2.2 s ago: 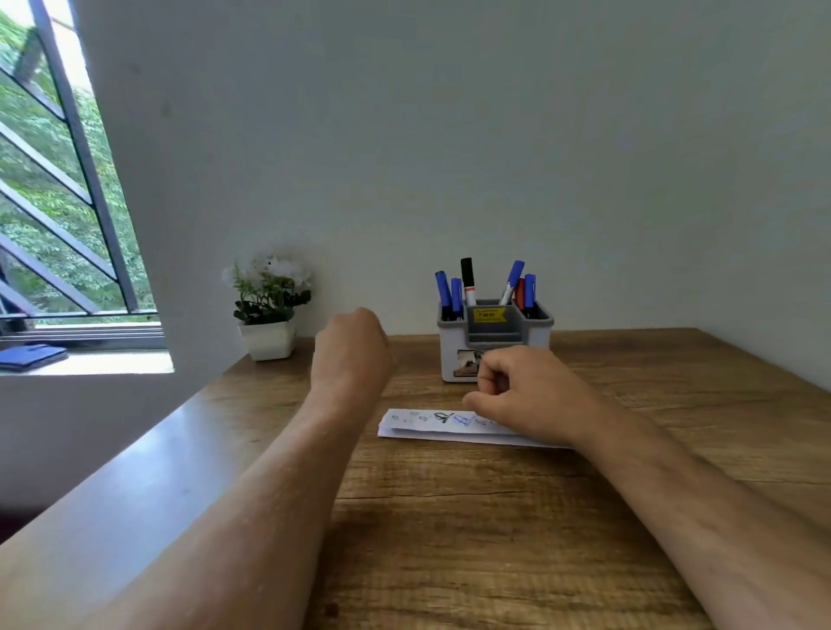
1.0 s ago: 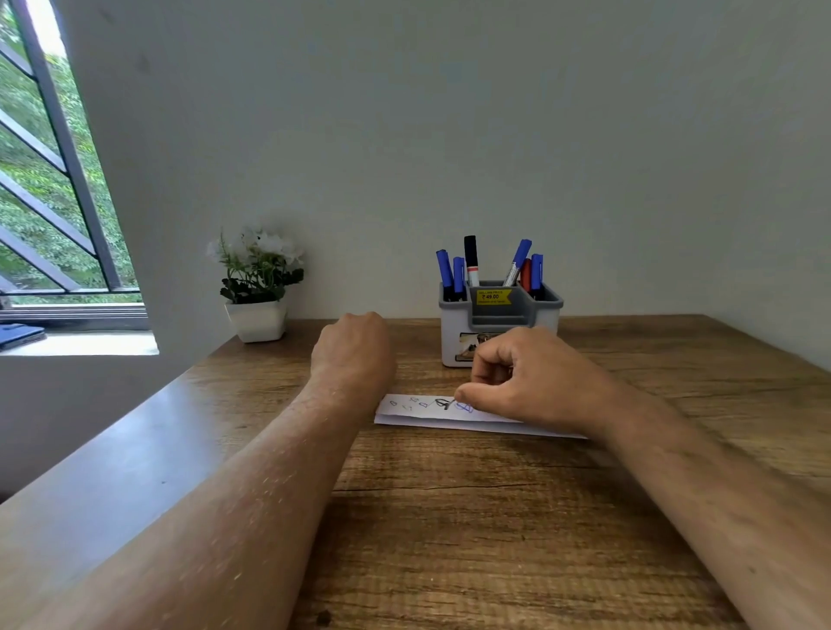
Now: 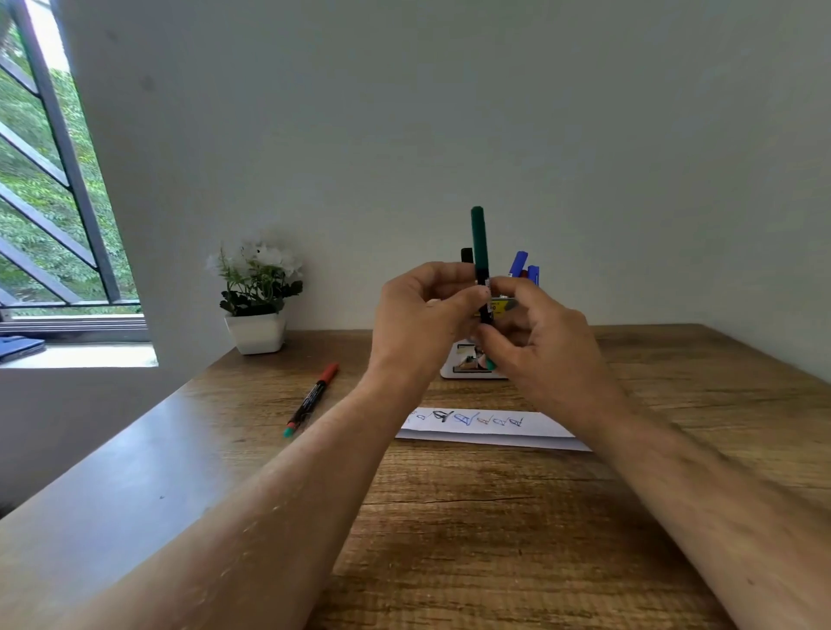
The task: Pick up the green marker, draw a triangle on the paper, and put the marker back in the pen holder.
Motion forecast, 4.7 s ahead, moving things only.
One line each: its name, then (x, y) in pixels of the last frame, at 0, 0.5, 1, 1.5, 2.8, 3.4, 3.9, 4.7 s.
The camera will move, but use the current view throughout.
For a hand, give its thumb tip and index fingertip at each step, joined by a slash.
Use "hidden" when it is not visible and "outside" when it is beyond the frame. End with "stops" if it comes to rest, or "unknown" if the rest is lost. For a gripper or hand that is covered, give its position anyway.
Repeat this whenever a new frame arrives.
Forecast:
green marker: (482, 286) (502, 311) (516, 294) (520, 285) (536, 352) (539, 353) (536, 354) (579, 322)
green marker cap: (479, 238) (477, 294) (424, 273) (425, 306) hidden hidden hidden (437, 350)
left hand: (477, 286)/(473, 269) (472, 274)/(480, 285) (403, 254)/(421, 262) (420, 287)/(450, 276) (478, 411)/(483, 410) (478, 412)/(484, 410) (477, 411)/(482, 409) (430, 335)/(470, 331)
right hand: (473, 323)/(479, 276) (488, 305)/(473, 307) (505, 284)/(500, 327) (521, 287)/(513, 267) (485, 387)/(499, 396) (485, 386)/(502, 394) (485, 390)/(503, 396) (501, 335)/(508, 334)

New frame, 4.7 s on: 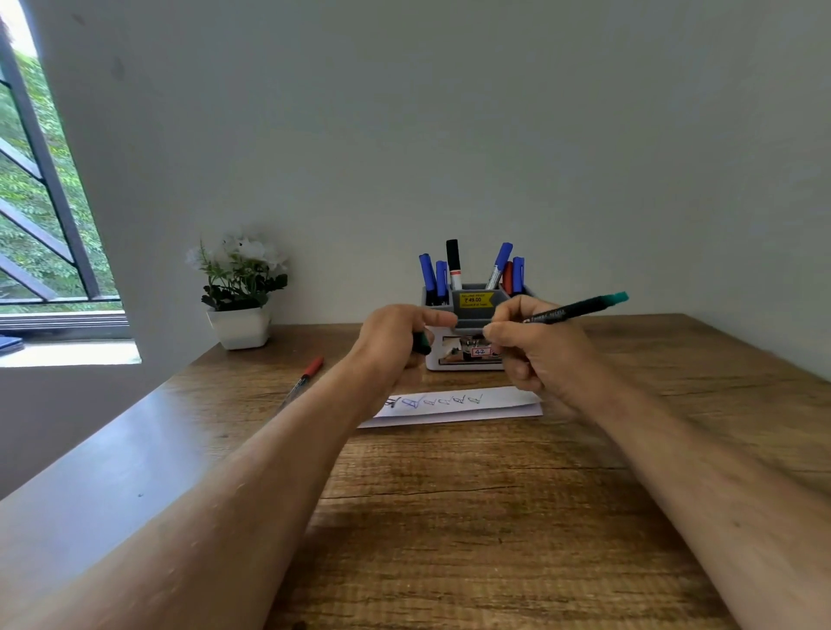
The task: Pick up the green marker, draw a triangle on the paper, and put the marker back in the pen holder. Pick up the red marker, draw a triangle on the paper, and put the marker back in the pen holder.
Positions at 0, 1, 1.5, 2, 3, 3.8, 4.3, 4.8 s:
green marker: (561, 313) (508, 315) (447, 329) (436, 324) (435, 259) (443, 277) stops
green marker cap: (421, 343) (443, 316) (404, 320) (397, 306) (426, 238) (442, 269) stops
left hand: (414, 328)/(454, 324) (430, 305)/(428, 313) (401, 305)/(385, 304) (416, 310)/(387, 291) (440, 261)/(426, 207) (398, 287)/(391, 285) (323, 345)/(345, 340) (315, 357)/(321, 356)
right hand: (485, 327)/(492, 326) (473, 315)/(467, 306) (461, 332)/(460, 329) (454, 324)/(451, 335) (456, 348)/(455, 352) (449, 360)/(449, 360) (453, 365)/(454, 366) (447, 366)/(447, 368)

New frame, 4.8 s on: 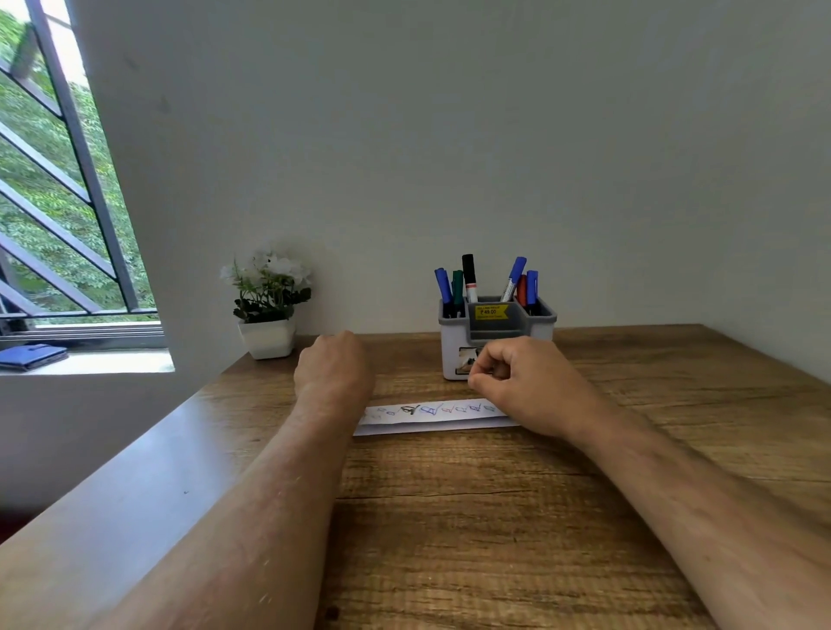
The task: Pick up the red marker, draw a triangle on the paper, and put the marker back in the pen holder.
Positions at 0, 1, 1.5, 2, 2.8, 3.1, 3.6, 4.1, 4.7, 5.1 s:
red marker: hidden (473, 329) (495, 332) (524, 321) (525, 369) (530, 371) (498, 379) (503, 381) (508, 375) (515, 376)
folded white paper with doodles: (448, 414) (448, 414) (448, 414) (448, 414) (448, 422) (448, 425) (444, 431) stops
red marker cap: hidden (441, 293) (466, 310) hidden hidden hidden hidden hidden hidden hidden
left hand: (339, 367)/(345, 366) (455, 315)/(449, 276) (466, 298)/(476, 297) (453, 324)/(429, 335) (432, 410)/(411, 401) (453, 421)/(420, 398) (443, 422)/(420, 404) (446, 420)/(424, 399) (455, 424)/(424, 400) (453, 424)/(424, 399)
right hand: (464, 376)/(464, 378) (480, 318)/(467, 331) (479, 323)/(470, 331) (515, 315)/(500, 336) (466, 386)/(466, 398) (472, 410)/(476, 415) (444, 422)/(463, 435) (447, 421)/(467, 432) (457, 416)/(468, 426) (464, 421)/(479, 430)

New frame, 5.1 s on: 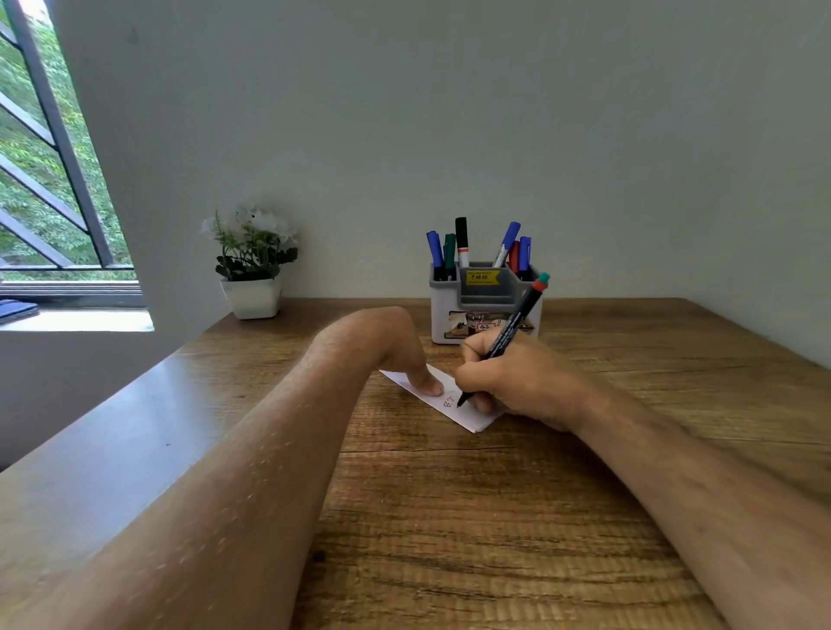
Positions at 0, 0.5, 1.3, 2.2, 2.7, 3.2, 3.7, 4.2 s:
red marker: (505, 338) (503, 340) (529, 311) (533, 303) (531, 298) (528, 295) (508, 291) (503, 280)
folded white paper with doodles: (431, 391) (431, 391) (445, 401) stops
red marker cap: hidden hidden hidden (430, 289) (445, 287) (443, 285) (452, 282) (446, 261)
left hand: (441, 386)/(411, 362) (441, 387)/(412, 363) (449, 374)/(409, 370) (421, 265)/(427, 274) (433, 272)/(442, 278) (434, 269)/(443, 277) (440, 262)/(442, 270) (465, 265)/(432, 247)
right hand: (452, 382)/(466, 390) (454, 391)/(472, 394) (473, 317)/(469, 317) (499, 288)/(499, 296) (505, 282)/(491, 282) (500, 278)/(492, 281) (478, 282)/(476, 272) (481, 273)/(474, 284)

